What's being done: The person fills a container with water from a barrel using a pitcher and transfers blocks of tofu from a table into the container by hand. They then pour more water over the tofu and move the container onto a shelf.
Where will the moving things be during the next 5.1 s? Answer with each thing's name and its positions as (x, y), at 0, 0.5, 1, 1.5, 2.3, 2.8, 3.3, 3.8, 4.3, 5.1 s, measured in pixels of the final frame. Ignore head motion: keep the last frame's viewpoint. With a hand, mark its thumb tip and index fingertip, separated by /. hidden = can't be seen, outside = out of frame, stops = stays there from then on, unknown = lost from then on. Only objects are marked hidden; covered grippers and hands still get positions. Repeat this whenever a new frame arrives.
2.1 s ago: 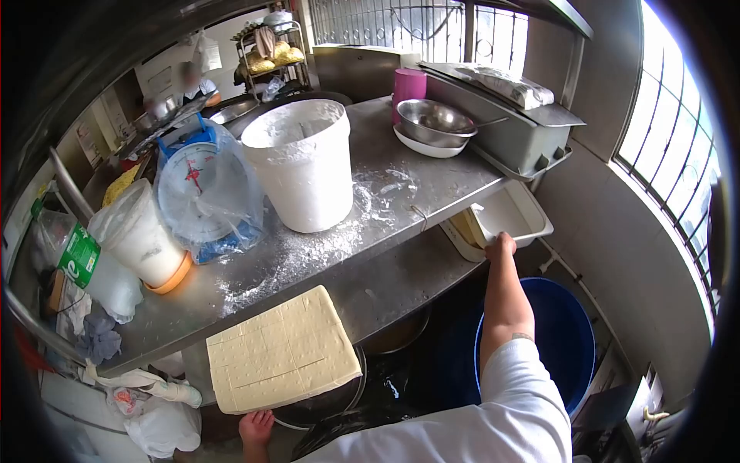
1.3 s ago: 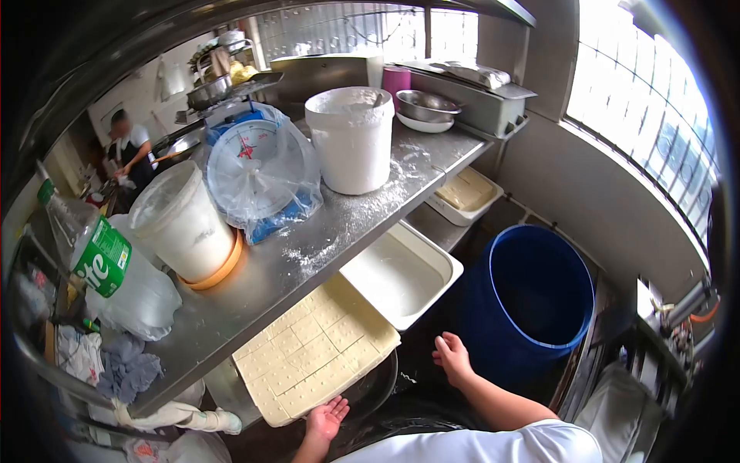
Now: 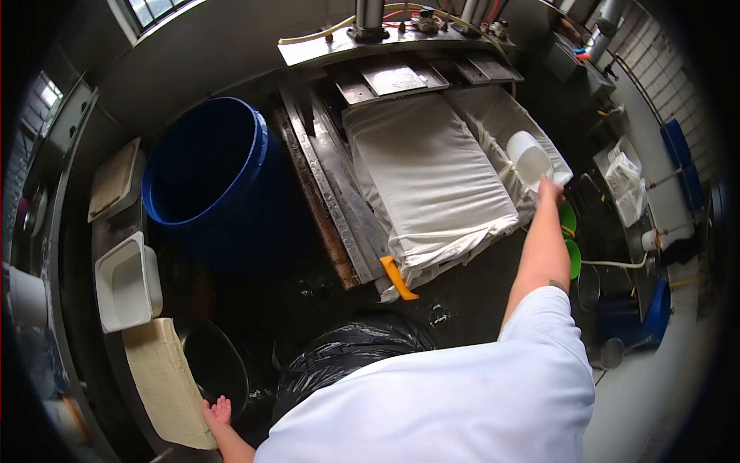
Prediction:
white rectangular plastic container: (127, 284) (127, 284) (127, 284) (127, 284) (127, 284) (131, 284) (142, 281) (134, 290) (140, 283) (139, 285)
white plastic pitcher: (530, 160) (522, 114) (156, 132) (213, 171) (170, 193) (144, 208) (56, 273) (57, 233) (201, 170) (157, 195)
left hand: (202, 396)/(214, 399) (210, 392)/(219, 396) (204, 381)/(213, 381) (216, 398)/(224, 399) (205, 361)/(213, 367) (151, 303)/(149, 303) (157, 286)/(144, 287) (157, 285)/(142, 281) (161, 282)/(142, 286) (163, 283)/(143, 287)
right hand: (543, 173)/(561, 183) (559, 130)/(549, 135) (237, 99)/(224, 98) (235, 168)/(237, 165) (226, 234)/(231, 228) (174, 197)/(177, 195) (96, 238)/(91, 232) (107, 276)/(109, 273) (220, 188)/(221, 184) (226, 233)/(230, 226)

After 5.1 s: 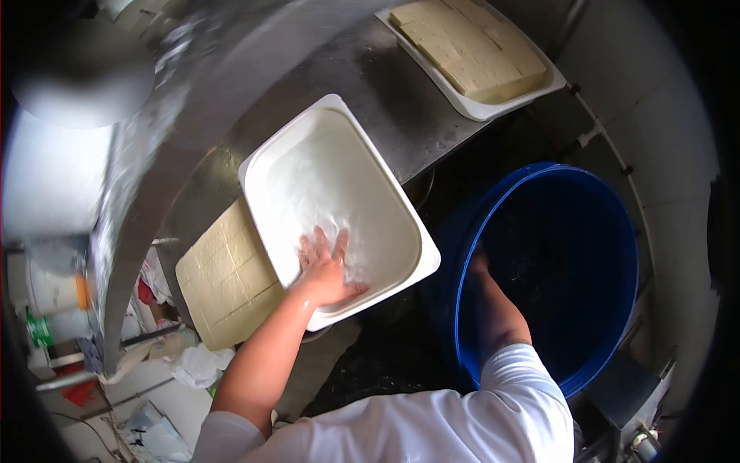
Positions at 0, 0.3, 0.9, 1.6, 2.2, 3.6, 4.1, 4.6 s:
white rectangular plastic container: (338, 211) (330, 211) (305, 222) (309, 215) (312, 230) stops
white plastic pitcher: (517, 271) (499, 258) (391, 411) (327, 401) hidden hidden hidden hidden
tofu block: (215, 336) (215, 336) (215, 336) (215, 336) (215, 336) (192, 344) (262, 284) (317, 269)
left hand: (363, 289)/(338, 231) (356, 303)/(336, 293) (341, 298)/(338, 292) (339, 258)/(346, 249) (198, 341)/(196, 341) (183, 342)/(187, 330) (204, 332)/(201, 331) (214, 325)/(218, 327)
right hand: (461, 249)/(470, 244) (506, 265)/(515, 258) (344, 353)/(367, 330) (280, 356)/(291, 337) (269, 335)/(256, 323) (197, 346)/(194, 319) (249, 284)/(265, 250) (316, 272)/(326, 257)

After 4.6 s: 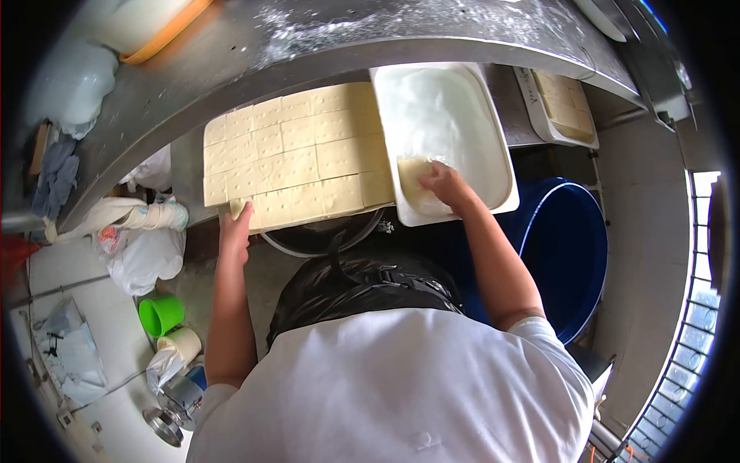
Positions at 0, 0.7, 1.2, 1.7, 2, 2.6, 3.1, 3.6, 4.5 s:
tofu block: (243, 212) (239, 218) (237, 207) (420, 120) (410, 145) stops
tofu block: (269, 211) (269, 211) (269, 211) (269, 211) (275, 206) (279, 209) (319, 159) (401, 111) (404, 109)
left hand: (248, 199)/(237, 207) (242, 211)/(242, 204) (233, 199)/(241, 187) (263, 195)/(247, 197) (284, 193)/(271, 199) (278, 201)/(274, 194) (289, 164)/(296, 153) (324, 185)/(307, 193) (304, 182)/(310, 173)
right hand: (419, 177)/(423, 170) (307, 221)/(286, 195) (267, 208)/(272, 171) (423, 111)/(421, 97) (410, 137)/(411, 131) (323, 222)/(302, 200) (318, 152)/(326, 131) (407, 102)/(412, 95) (343, 196)/(341, 164)

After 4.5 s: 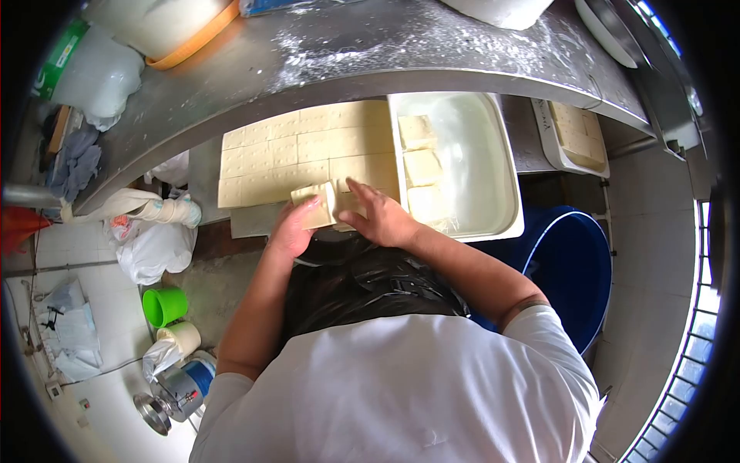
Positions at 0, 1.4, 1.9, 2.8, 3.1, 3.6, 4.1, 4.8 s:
tofu block: (313, 205) (454, 163) stops
tofu block: (350, 205) (344, 210) (417, 153) (446, 125) stops
tofu block: (230, 192) (230, 192) (230, 192) (230, 192) (232, 194) (234, 201) (455, 199) (458, 198)
left hand: (315, 195)/(321, 187) (346, 202)/(344, 199) (387, 147)/(397, 141) (237, 171)/(231, 176) (240, 181)/(237, 179) (222, 188)/(233, 181) (250, 168)/(243, 176) (262, 181)/(259, 174)
right hand: (351, 211)/(351, 181) (387, 223)/(381, 202) (424, 138)/(426, 131) (407, 142)/(414, 123) (364, 183)/(362, 160) (269, 195)/(274, 166) (462, 185)/(464, 171) (456, 188)/(468, 180)

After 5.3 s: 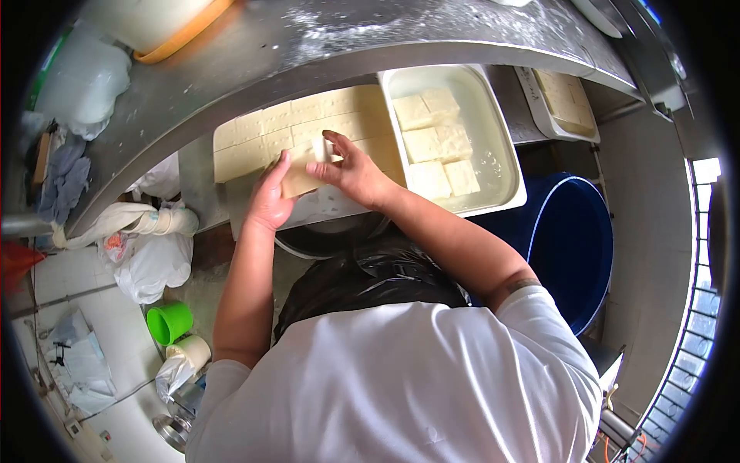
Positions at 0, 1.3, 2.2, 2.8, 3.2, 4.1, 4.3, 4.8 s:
tofu block: (302, 169) (436, 171) (427, 191) (438, 187) (502, 137) (478, 136) stops
tofu block: (284, 177) (284, 177) (284, 177) (284, 177) (284, 177) (285, 176) (288, 179) (364, 153)
left hand: (281, 151)/(297, 148) (398, 123)/(419, 129) (418, 176)/(384, 141) (407, 164)/(415, 144) (412, 155)/(408, 129) (287, 157)/(276, 165) (294, 168)/(286, 168) (317, 147)/(331, 145)
right hand: (324, 159)/(329, 137) (463, 152)/(434, 152) (444, 164)/(411, 169) (448, 158)/(419, 154) (506, 127)/(502, 117) (464, 136)/(464, 121) (450, 130)/(457, 113) (370, 141)/(374, 127)

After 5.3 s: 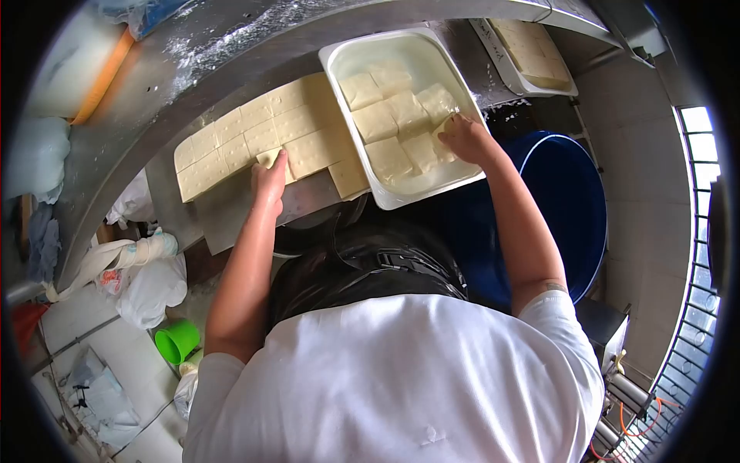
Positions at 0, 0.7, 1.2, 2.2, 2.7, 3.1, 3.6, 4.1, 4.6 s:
tofu block: (272, 162) (268, 174) (417, 65) stops
tofu block: (306, 155) (306, 155) (306, 155) (301, 156) (459, 150) (410, 163) (391, 163) stops
left hand: (280, 147)/(267, 158) (260, 165)/(267, 160) (293, 150)/(275, 163) (292, 145)/(297, 140) (404, 173)/(406, 125) (375, 133)/(391, 95) (346, 139)/(346, 110) (288, 227)/(275, 206) (274, 222)/(264, 192)
right hand: (443, 135)/(452, 114) (354, 131)/(362, 107) (413, 53)/(428, 43) (328, 131)/(337, 102) (459, 136)/(455, 122) (408, 154)/(408, 139) (401, 159)/(416, 138) (435, 166)/(432, 166) (402, 153)/(409, 152)

